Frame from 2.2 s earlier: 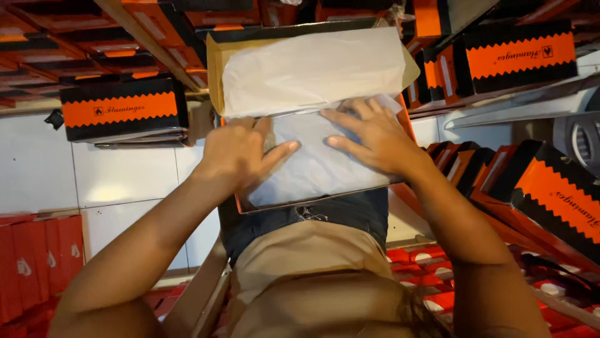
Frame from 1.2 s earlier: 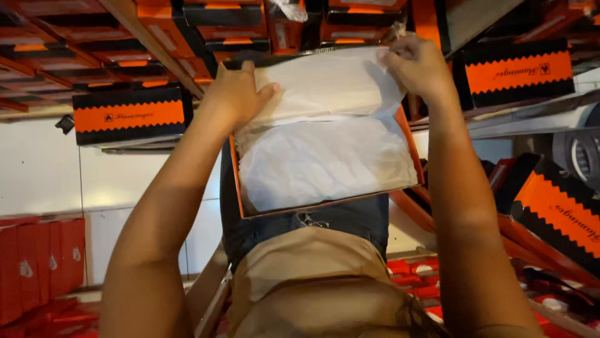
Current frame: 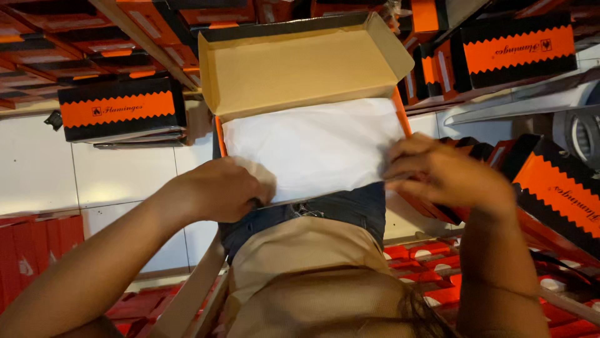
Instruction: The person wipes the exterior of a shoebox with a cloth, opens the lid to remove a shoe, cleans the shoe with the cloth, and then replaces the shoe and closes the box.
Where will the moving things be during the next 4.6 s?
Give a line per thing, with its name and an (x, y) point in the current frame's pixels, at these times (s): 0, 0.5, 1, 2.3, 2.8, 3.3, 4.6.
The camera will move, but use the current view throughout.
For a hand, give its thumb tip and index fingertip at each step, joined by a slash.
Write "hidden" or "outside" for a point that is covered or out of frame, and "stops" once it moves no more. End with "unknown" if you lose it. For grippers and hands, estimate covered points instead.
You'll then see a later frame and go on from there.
orange and black shoebox: (309, 131) (309, 133) (314, 126) (311, 127) (313, 126) (311, 118) (332, 162)
left hand: (248, 205)/(261, 208) (249, 207)/(252, 213) (235, 164)/(255, 167) (303, 215)/(284, 220) (264, 164)/(240, 180) (150, 41)/(194, 49) (239, 104)/(275, 113)
right hand: (393, 192)/(387, 187) (388, 193)/(387, 189) (404, 40)/(398, 56) (392, 184)/(386, 183) (429, 156)/(425, 167) (476, 33)/(430, 31) (413, 123)/(397, 134)

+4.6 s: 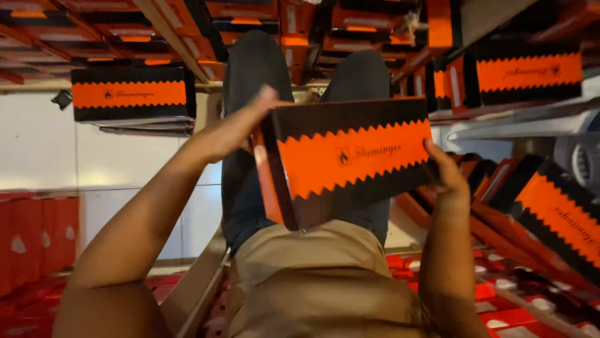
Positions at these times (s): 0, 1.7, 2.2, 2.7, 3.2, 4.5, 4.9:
orange and black shoebox: (131, 95) (131, 95) (131, 95) (131, 95) (131, 95) (117, 114) outside
left hand: (268, 91)/(297, 105) outside outside (20, 65)/(32, 65) (147, 108)/(156, 135) (141, 138)/(155, 130) (67, 147)/(66, 118)

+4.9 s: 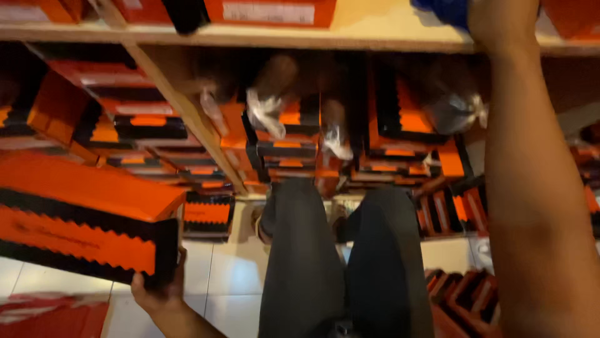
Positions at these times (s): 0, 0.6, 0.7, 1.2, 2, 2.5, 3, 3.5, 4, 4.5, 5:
orange and black shoebox: (84, 225) (318, 247) (347, 274) (343, 255) (355, 249) (368, 241) (359, 239) (380, 270) (383, 262) (380, 253) (377, 224)
blue cloth: hidden (597, 252) outside (421, 281) (379, 243) (319, 283) (440, 230) (497, 323) (371, 261) (498, 255) (469, 266)
left hand: (141, 277)/(143, 248) (224, 312)/(240, 300) (275, 307)/(289, 249) (302, 253)/(295, 228) (288, 234)/(293, 233) (255, 218)/(290, 222) (302, 233)/(290, 215) (317, 294)/(304, 206) (317, 287)/(286, 193) (325, 236)/(314, 199) (335, 206)/(304, 198)

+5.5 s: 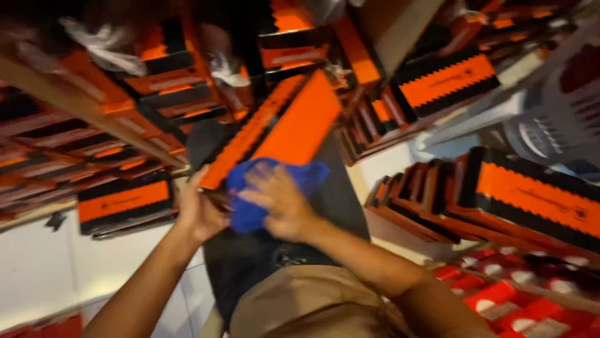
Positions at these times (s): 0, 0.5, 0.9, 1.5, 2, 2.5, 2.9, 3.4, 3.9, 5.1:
orange and black shoebox: (277, 141) (243, 166) (255, 194) (305, 214) (295, 178) (289, 180) (286, 179) (265, 176) (234, 169) (236, 175)
blue cloth: (267, 188) (343, 136) (383, 61) (354, 170) (269, 169) (269, 179) (272, 186) (337, 153) (394, 123) (332, 169)
left hand: (209, 164)/(235, 182) (178, 173)/(174, 174) (202, 215)/(167, 151) (256, 282)/(233, 199) (256, 248)/(274, 264) (249, 281)/(249, 243) (245, 250)/(213, 203) (218, 219)/(170, 179) (253, 237)/(161, 157) (173, 237)/(138, 154)
right hand: (265, 213)/(250, 187) (353, 138)/(362, 108) (409, 109)/(444, 45) (362, 166)/(355, 163) (298, 201)/(273, 179) (249, 198)/(236, 175) (276, 172)/(266, 150) (354, 141)/(358, 128) (369, 168)/(373, 163) (344, 160)/(332, 154)

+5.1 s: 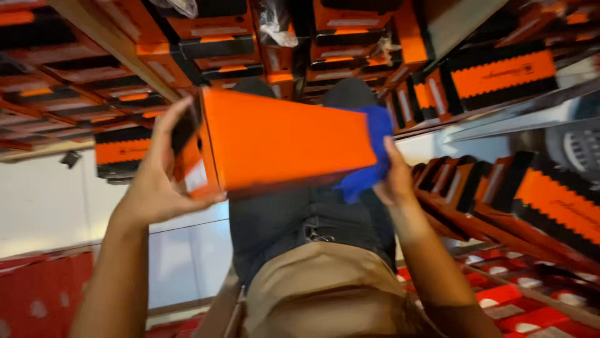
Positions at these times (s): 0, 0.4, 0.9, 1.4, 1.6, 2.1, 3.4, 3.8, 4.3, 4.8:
orange and black shoebox: (281, 143) (326, 154) (312, 160) (328, 160) (324, 163) (332, 144) (343, 179) (331, 156) (331, 170) (310, 158)
blue cloth: (373, 150) (445, 146) (372, 140) (284, 169) (377, 151) (405, 116) (327, 7) hidden hidden hidden
left hand: (222, 198)/(193, 105) (244, 227)/(271, 171) (252, 160)/(245, 121) (237, 151)/(247, 131) (252, 168)/(250, 139) (265, 185)/(265, 147) (346, 237)/(373, 190) (287, 159)/(286, 125) (280, 145)/(285, 136) (257, 135)/(260, 131)
right hand: (389, 142)/(374, 134) (484, 140)/(472, 129) (370, 133)/(390, 101) (266, 189)/(260, 151) (364, 166)/(369, 135) (413, 85)/(414, 85) (268, 85)/(266, 60) (327, 116)/(322, 95) (378, 144)/(372, 129) (356, 129)/(354, 123)

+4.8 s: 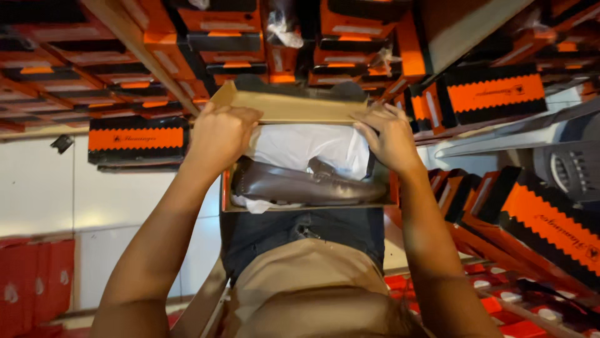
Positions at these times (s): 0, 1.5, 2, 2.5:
brown leather shoe: (307, 185) (315, 179) (349, 179) hidden
left hand: (257, 128)/(260, 125) (259, 125)/(264, 112) stops
right hand: (355, 130)/(353, 124) (365, 196)/(362, 176) (468, 209)/(475, 180) outside

